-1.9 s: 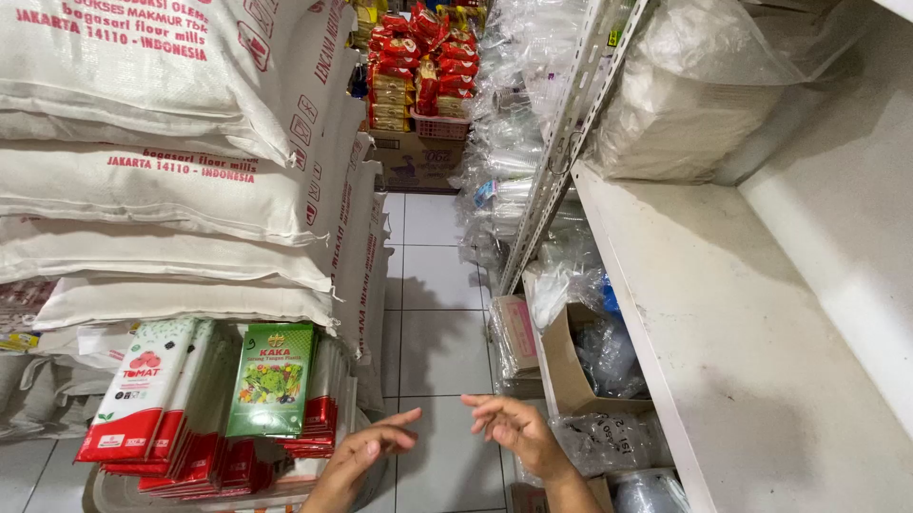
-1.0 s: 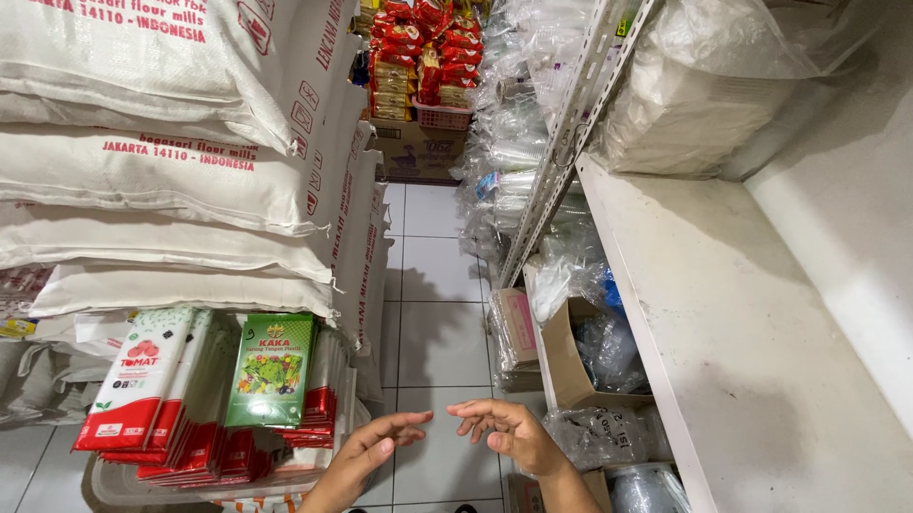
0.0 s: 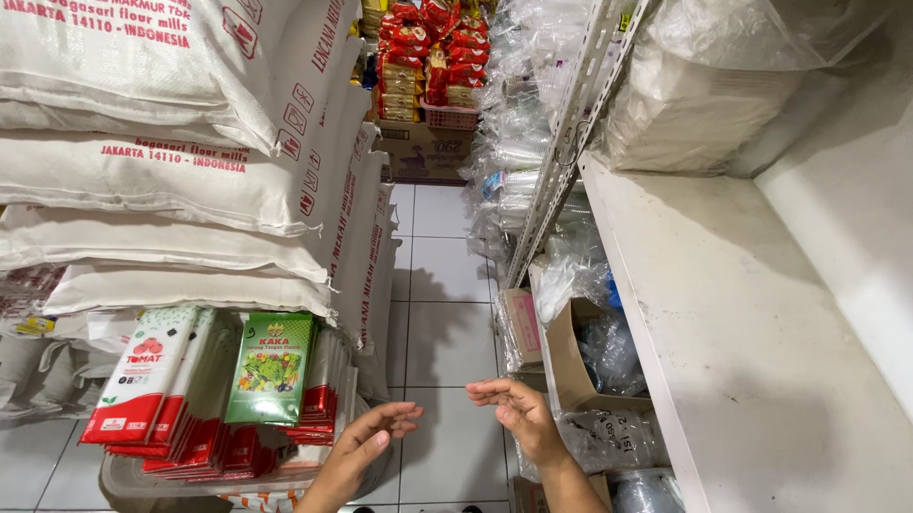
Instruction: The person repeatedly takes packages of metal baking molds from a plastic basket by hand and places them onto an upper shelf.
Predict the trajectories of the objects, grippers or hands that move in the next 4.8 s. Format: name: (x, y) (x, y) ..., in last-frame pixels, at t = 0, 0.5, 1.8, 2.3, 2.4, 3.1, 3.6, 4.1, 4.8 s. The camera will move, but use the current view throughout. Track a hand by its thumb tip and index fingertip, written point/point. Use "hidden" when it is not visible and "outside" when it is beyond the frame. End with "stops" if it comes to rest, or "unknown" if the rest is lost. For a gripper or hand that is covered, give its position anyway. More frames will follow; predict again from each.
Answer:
left hand: (386, 432)/(408, 409) (385, 447)/(404, 411) (155, 418)/(189, 388) (64, 452)/(98, 418) (66, 451)/(95, 424) outside/(16, 370) outside outside outside
right hand: (499, 408)/(477, 390) (498, 394)/(478, 381) (332, 404)/(322, 395) (247, 383)/(233, 377) (238, 385)/(222, 380) (139, 361)/(133, 353) (21, 394)/(9, 384) outside outside

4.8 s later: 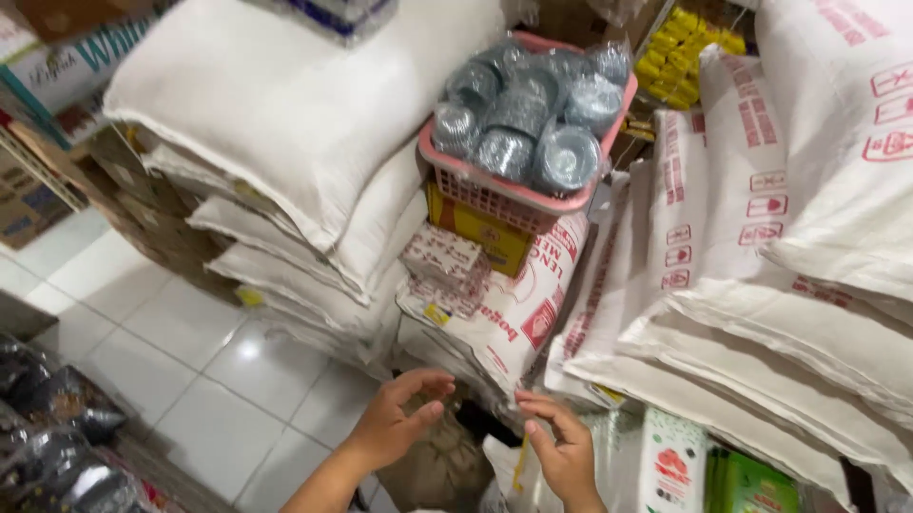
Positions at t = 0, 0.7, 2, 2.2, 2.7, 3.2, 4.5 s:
wrapped stack of metal baking molds: (566, 158) (566, 158) (566, 158) (584, 148) (485, 247) (483, 317) (481, 362)
left hand: (441, 406)/(448, 382) (325, 338)/(343, 320) (416, 272)/(430, 276) (420, 261)/(434, 265) (429, 222)/(468, 230) (459, 302)/(491, 300) (494, 319)/(498, 320)
right hand: (528, 424)/(523, 408) (429, 370)/(429, 352) (553, 186)/(613, 127) (560, 178)/(614, 120) (499, 262)/(514, 231) (525, 305)/(534, 293) (507, 336)/(514, 319)

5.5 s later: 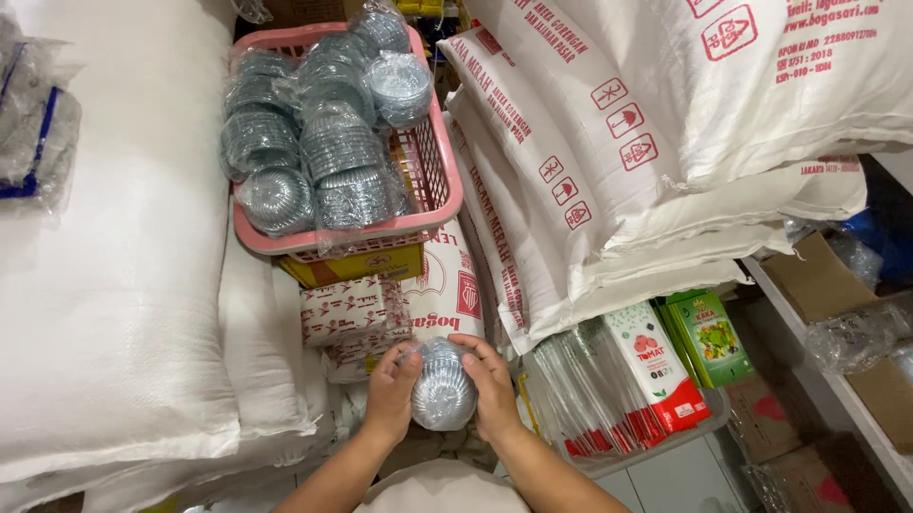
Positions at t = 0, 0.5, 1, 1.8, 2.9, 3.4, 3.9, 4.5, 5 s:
wrapped stack of metal baking molds: (441, 386) (476, 412) (474, 449) (462, 439) (531, 443) (671, 441) (805, 428) (825, 403) (894, 369)
left hand: (415, 355)/(424, 348) (449, 385)/(458, 374) (440, 426)/(451, 401) (437, 432)/(441, 404) (499, 416)/(511, 400) (633, 425)/(624, 404) (750, 416)/(721, 388) (774, 391)/(734, 366) (832, 366)/(799, 354)
right hand: (468, 354)/(453, 340) (499, 369)/(478, 356) (495, 464)/(474, 431) (487, 383)/(454, 377) (573, 434)/(549, 403) (700, 423)/(665, 395) (841, 425)/(784, 382) (842, 395)/(793, 366) (903, 358)/(854, 341)

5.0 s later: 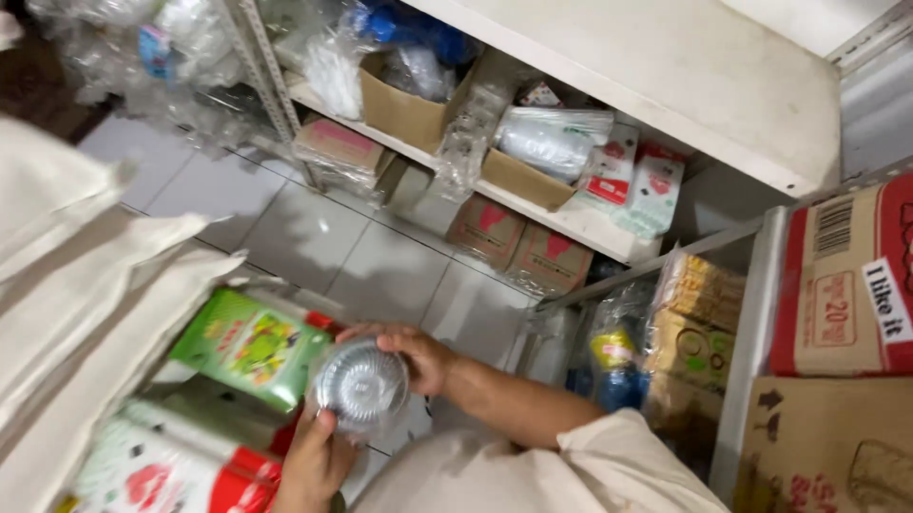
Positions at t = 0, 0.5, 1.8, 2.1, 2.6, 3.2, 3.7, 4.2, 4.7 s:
wrapped stack of metal baking molds: (359, 385) (590, 149) outside (755, 5) outside outside outside hidden hidden
left hand: (322, 414)/(343, 369) (528, 191)/(535, 186) (602, 46)/(612, 83) (587, 22)/(595, 59) (595, 7)/(603, 41) (552, 66)/(556, 72) (477, 123)/(483, 123) (359, 224)/(372, 241) (201, 379)/(229, 400)
right hand: (381, 343)/(344, 344) (604, 189)/(589, 116) (738, 9)/outside (747, 26)/outside outside (648, 39)/(643, 27) (574, 46)/(566, 34) (416, 141)/(400, 132) (286, 271)/(270, 267)

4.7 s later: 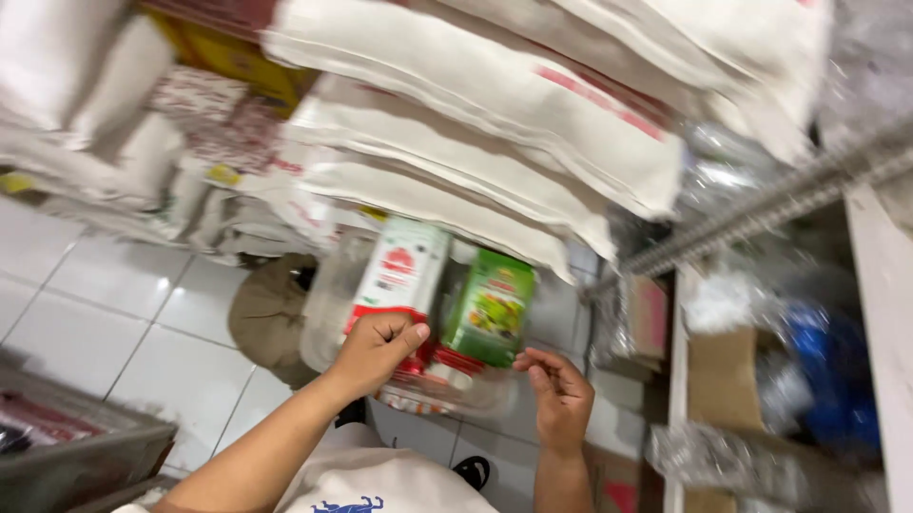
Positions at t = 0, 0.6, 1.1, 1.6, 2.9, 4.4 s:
wrapped stack of metal baking molds: hidden hidden outside outside outside (41, 72)
left hand: (423, 329)/(405, 354) (306, 274)/(319, 272) (264, 229)/(284, 228) (87, 170)/(117, 173) outside (32, 88)/(138, 104)
right hand: (533, 370)/(532, 351) (417, 281)/(409, 265) (373, 250)/(367, 228) (216, 211)/(214, 193) (179, 40)/(180, 19) (31, 76)/(108, 68)

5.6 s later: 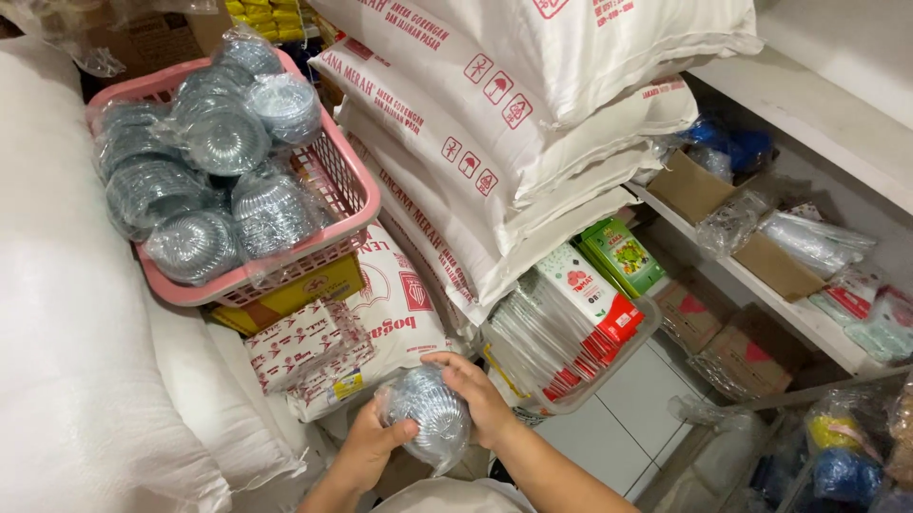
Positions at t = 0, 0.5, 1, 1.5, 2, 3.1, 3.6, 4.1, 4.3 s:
wrapped stack of metal baking molds: (427, 413) (417, 399) (401, 387) (435, 381) (481, 406) (674, 307) (735, 271) (804, 182) (840, 170)
left hand: (411, 424)/(414, 384) (385, 397)/(405, 373) (371, 393)/(385, 363) (408, 386)/(420, 359) (470, 387)/(478, 387) (630, 305)/(631, 306) (708, 256)/(694, 265) (758, 199)/(754, 205) (794, 181)/(790, 185)
right hand: (450, 367)/(429, 367) (441, 366)/(432, 336) (427, 366)/(411, 337) (458, 356)/(441, 336) (485, 366)/(477, 354) (709, 285)/(681, 277) (748, 254)/(725, 251) (824, 177)/(818, 164) (876, 163)/(849, 158)

